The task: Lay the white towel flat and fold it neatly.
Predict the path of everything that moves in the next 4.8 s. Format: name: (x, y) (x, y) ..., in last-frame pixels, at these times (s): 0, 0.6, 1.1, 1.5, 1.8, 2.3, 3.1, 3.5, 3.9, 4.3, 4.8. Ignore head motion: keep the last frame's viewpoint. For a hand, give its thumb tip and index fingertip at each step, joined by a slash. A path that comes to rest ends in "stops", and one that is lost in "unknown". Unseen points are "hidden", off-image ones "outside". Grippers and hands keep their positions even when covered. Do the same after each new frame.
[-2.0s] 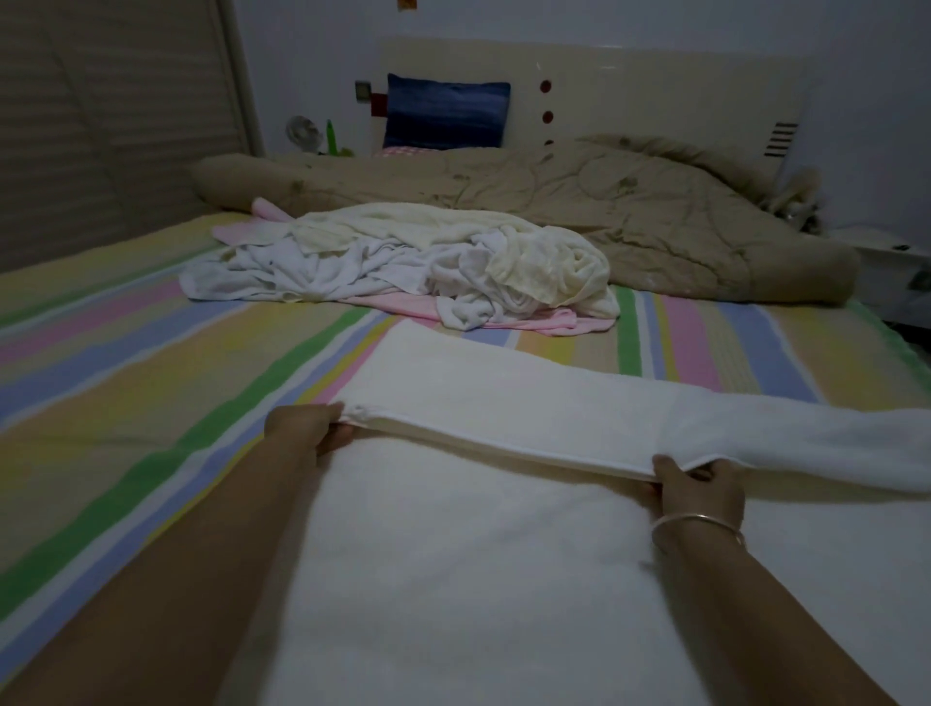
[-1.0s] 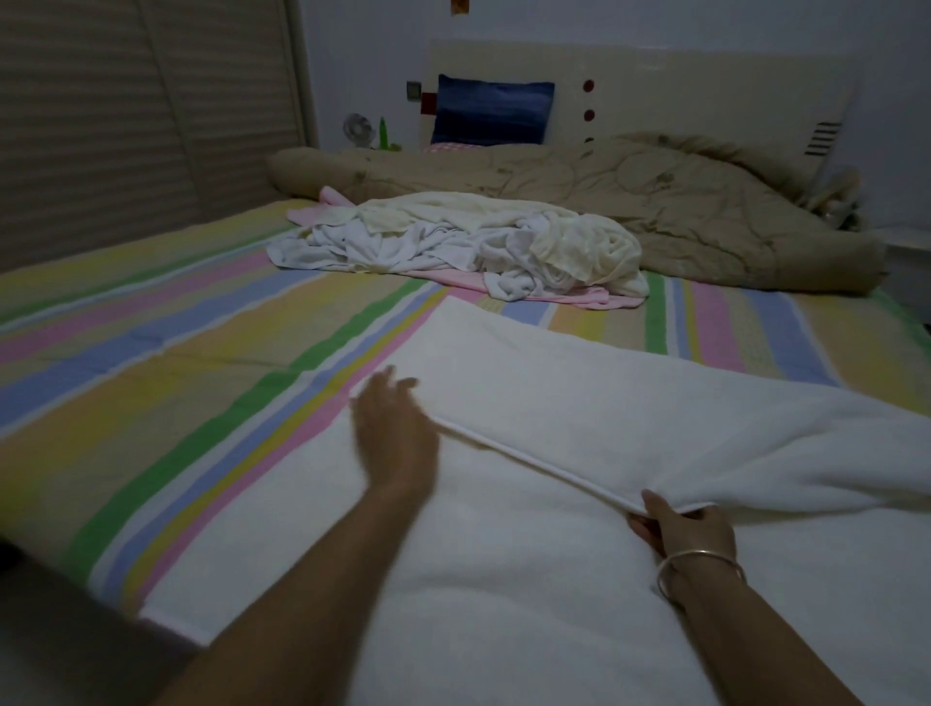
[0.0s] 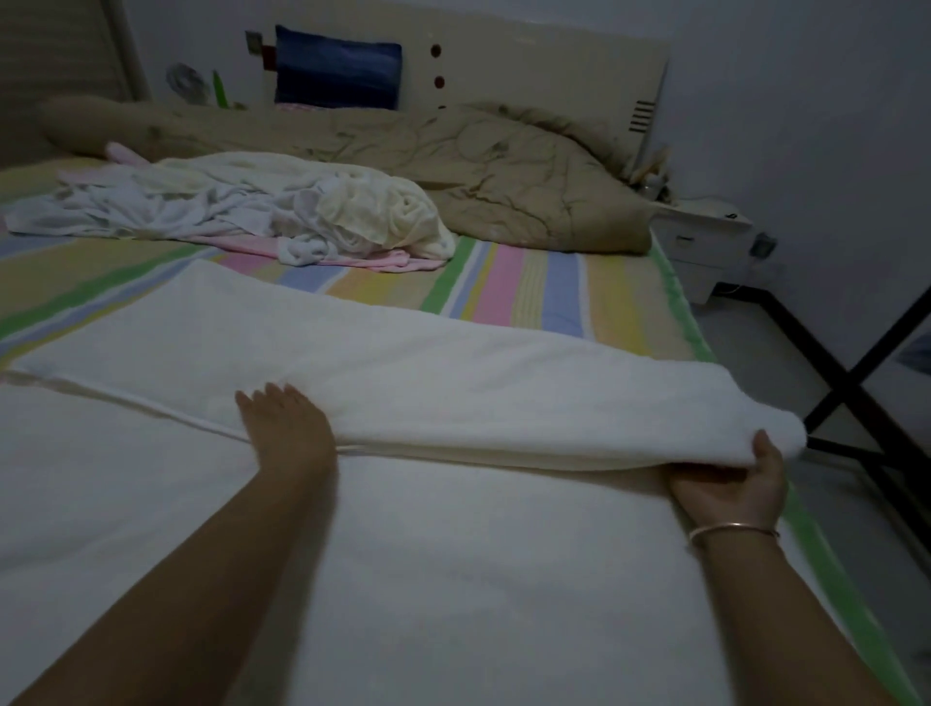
thick white towel: (400, 480) (432, 485) (412, 483) (416, 487) (428, 504) (420, 499) (424, 505) (432, 519) (434, 523) (440, 502) (416, 488)
left hand: (292, 415)/(282, 392) (529, 465)/(538, 435) (489, 448)/(506, 403) (422, 468)/(449, 419) (441, 491)/(453, 452) (437, 468)/(450, 451) (368, 471)/(386, 456) (458, 485)/(461, 487) (465, 485)/(464, 488) (668, 481)/(641, 453) (673, 519)/(663, 456)
right hand: (744, 426)/(717, 406) (764, 419)/(750, 412) (733, 466)/(727, 479) (759, 466)/(762, 472) (731, 492)/(732, 471) (765, 462)/(762, 463) (747, 499)/(759, 512) (786, 479)/(780, 503) (755, 517)/(762, 531) (729, 411)/(724, 420) (720, 389)/(727, 376)

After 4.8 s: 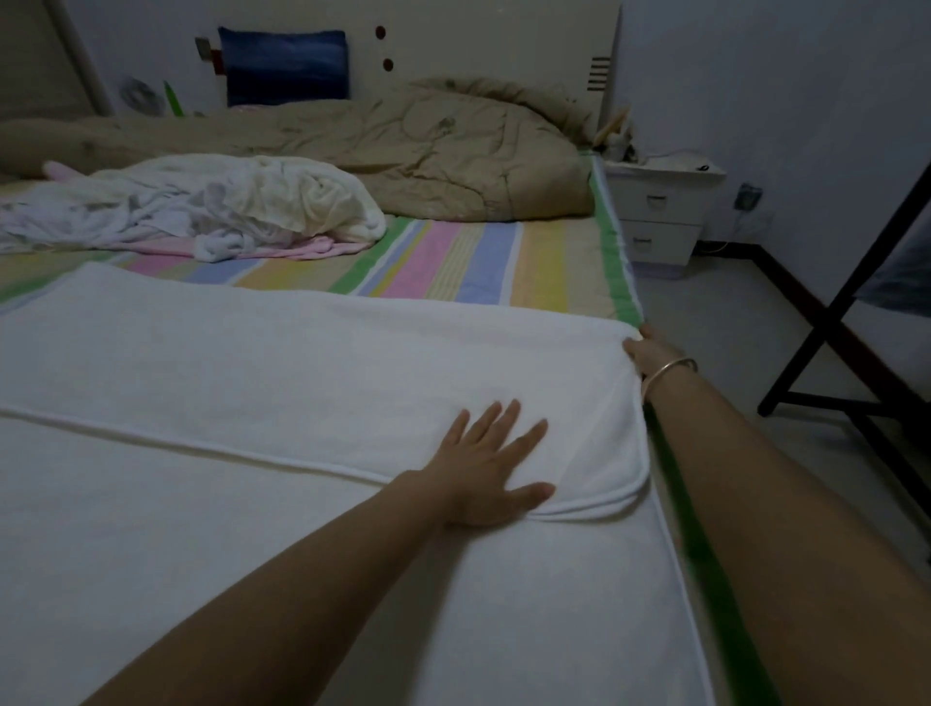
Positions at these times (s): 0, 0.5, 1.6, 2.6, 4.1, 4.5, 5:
thick white towel: (291, 473) (267, 502) (227, 467) (320, 409) (285, 391) (307, 391) (320, 401)
left hand: (543, 483)/(542, 418) (397, 566)/(424, 561) outside/(4, 599) (221, 297)/(239, 296) outside outside (169, 388)/(169, 385)
right hand: (625, 343)/(638, 329) (392, 484)/(415, 453) (186, 595)/(214, 595) (391, 312)/(398, 304) (87, 299)/(110, 288) (102, 288)/(137, 283) (172, 359)/(237, 332)

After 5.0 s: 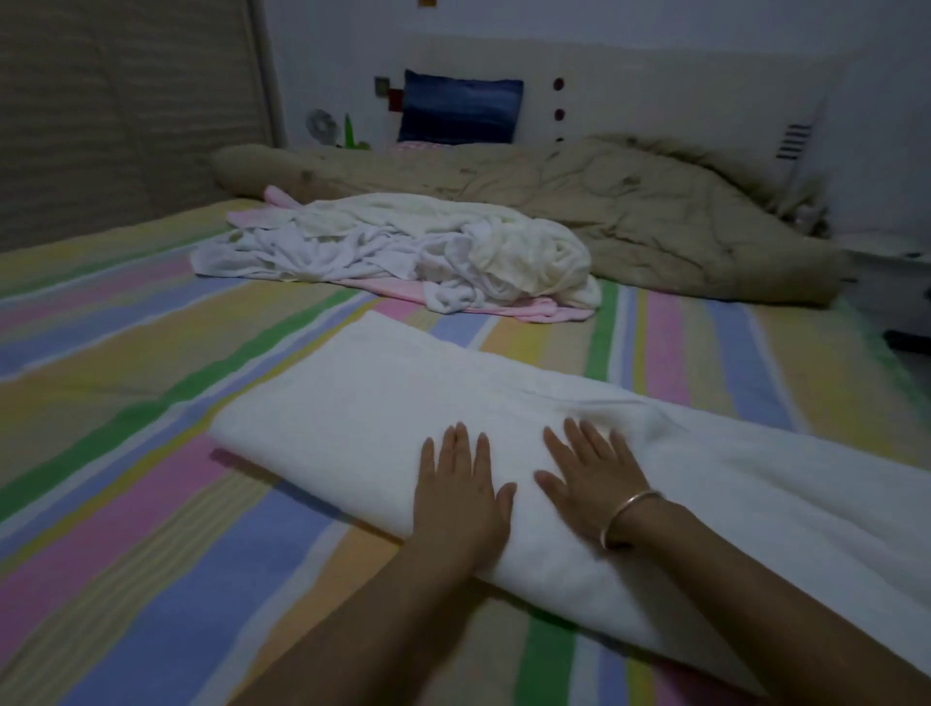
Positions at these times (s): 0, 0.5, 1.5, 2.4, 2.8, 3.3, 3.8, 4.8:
thick white towel: (545, 480) (545, 480) (636, 519) (734, 546) (763, 553) (753, 553) (604, 486) (545, 473)
left hand: (508, 491)/(472, 471) (850, 609)/(740, 508) (874, 595)/(783, 509) (923, 604)/(823, 506) outside outside (688, 443)/(700, 448) (566, 436)/(541, 422)
right hand: (528, 464)/(547, 423) (922, 544)/(910, 532) outside outside outside outside (836, 427)/(810, 421) (591, 408)/(601, 376)

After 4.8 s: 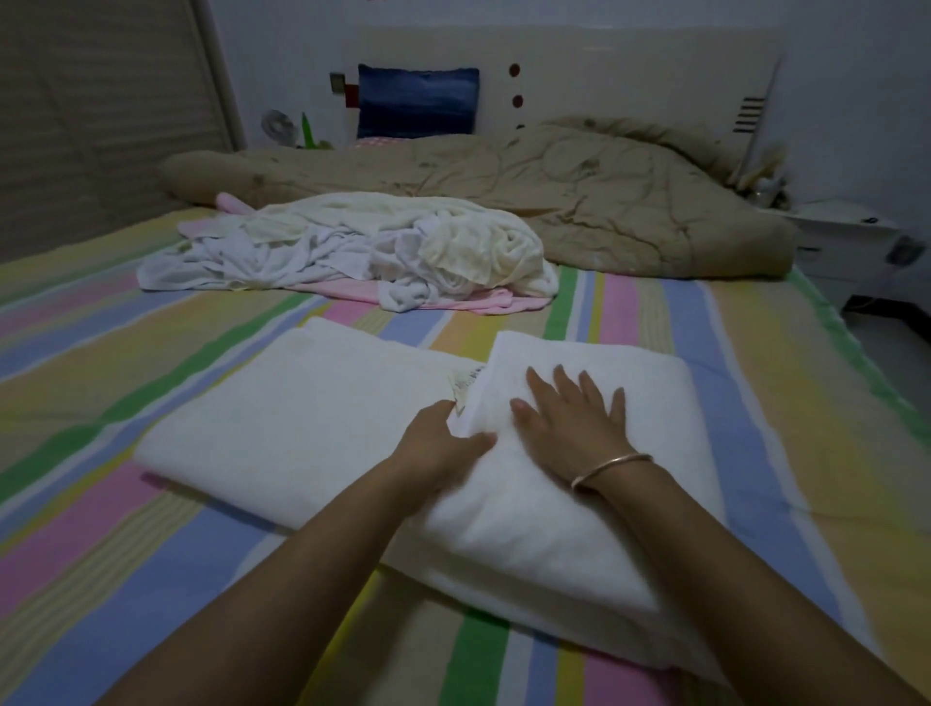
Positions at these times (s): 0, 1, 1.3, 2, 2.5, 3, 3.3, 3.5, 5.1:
thick white towel: (487, 466) (481, 465) (482, 454) (600, 485) (617, 499) (592, 491) (511, 450) (337, 383) (177, 532)
left hand: (494, 428)/(474, 416) (264, 413)/(277, 423) (299, 360)/(305, 378) (587, 520)/(662, 473) (682, 468)/(641, 395) (459, 462)/(445, 517) (389, 399)/(352, 409) (121, 292)/(79, 315) outside/(19, 578)
right hand: (519, 399)/(533, 366) (449, 485)/(453, 461) (445, 470)/(444, 440) (716, 372)/(663, 391) (701, 444)/(684, 437) (674, 450)/(652, 472) (613, 406)/(600, 415) (378, 384)/(448, 407) (205, 438)/(274, 441)

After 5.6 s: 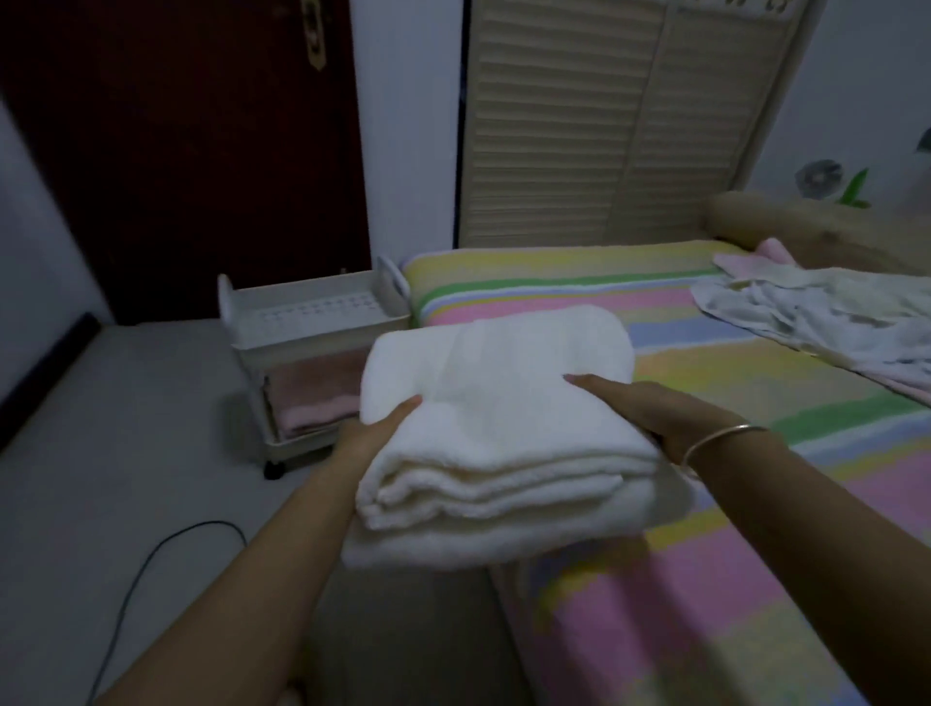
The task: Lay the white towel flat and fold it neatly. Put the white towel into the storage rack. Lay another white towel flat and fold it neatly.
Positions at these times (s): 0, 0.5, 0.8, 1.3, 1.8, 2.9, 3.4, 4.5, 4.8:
thick white towel: (502, 434) (348, 437) (349, 422) (345, 397) (335, 385) (345, 383) stops
cream-white towel: (866, 296) (866, 296) (866, 296) (866, 296) (866, 296) (866, 296) (866, 296) outside outside
left hand: (425, 387)/(380, 424) (290, 398)/(267, 431) (302, 392)/(281, 424) (304, 389)/(278, 379) (282, 364)/(266, 370) (341, 355)/(353, 354) (696, 347)/(711, 340) outside/(872, 437) (927, 459)/(881, 476)
right hand: (567, 374)/(581, 399) (390, 374)/(424, 392) (382, 397)/(398, 396) (377, 361)/(397, 358) (366, 355)/(387, 347) (375, 357)/(366, 341) (803, 380)/(803, 355) outside outside

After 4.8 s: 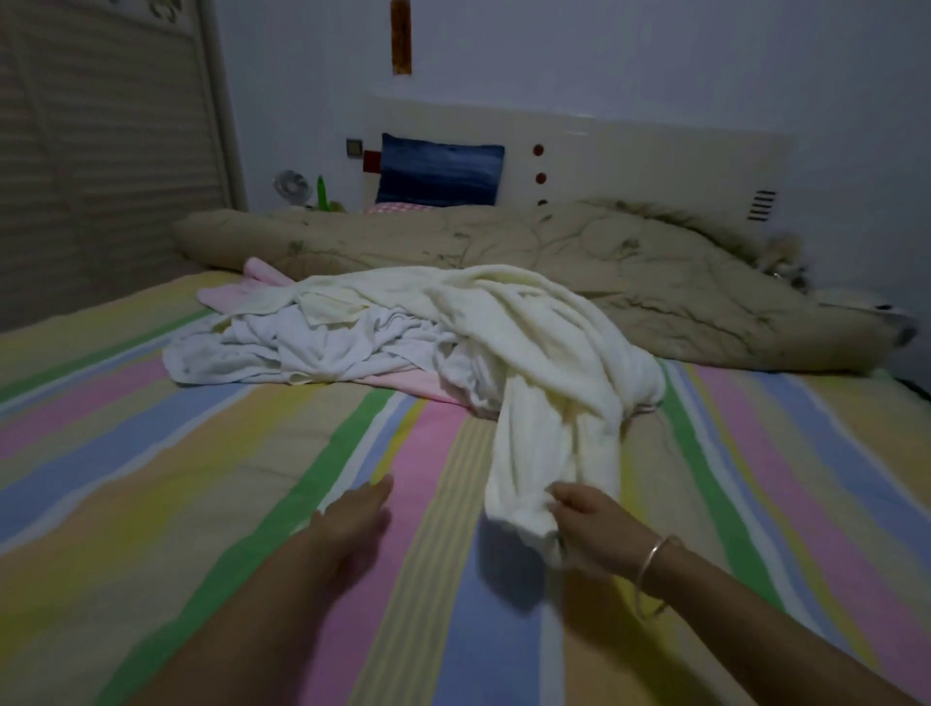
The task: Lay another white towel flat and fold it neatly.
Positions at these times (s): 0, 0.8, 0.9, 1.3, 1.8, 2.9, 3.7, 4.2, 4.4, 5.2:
cream-white towel: (531, 357) outside outside outside outside outside hidden hidden hidden outside
left hand: (403, 474)/(394, 496) outside outside outside outside outside unknown
right hand: (538, 505)/(545, 521) outside outside unknown

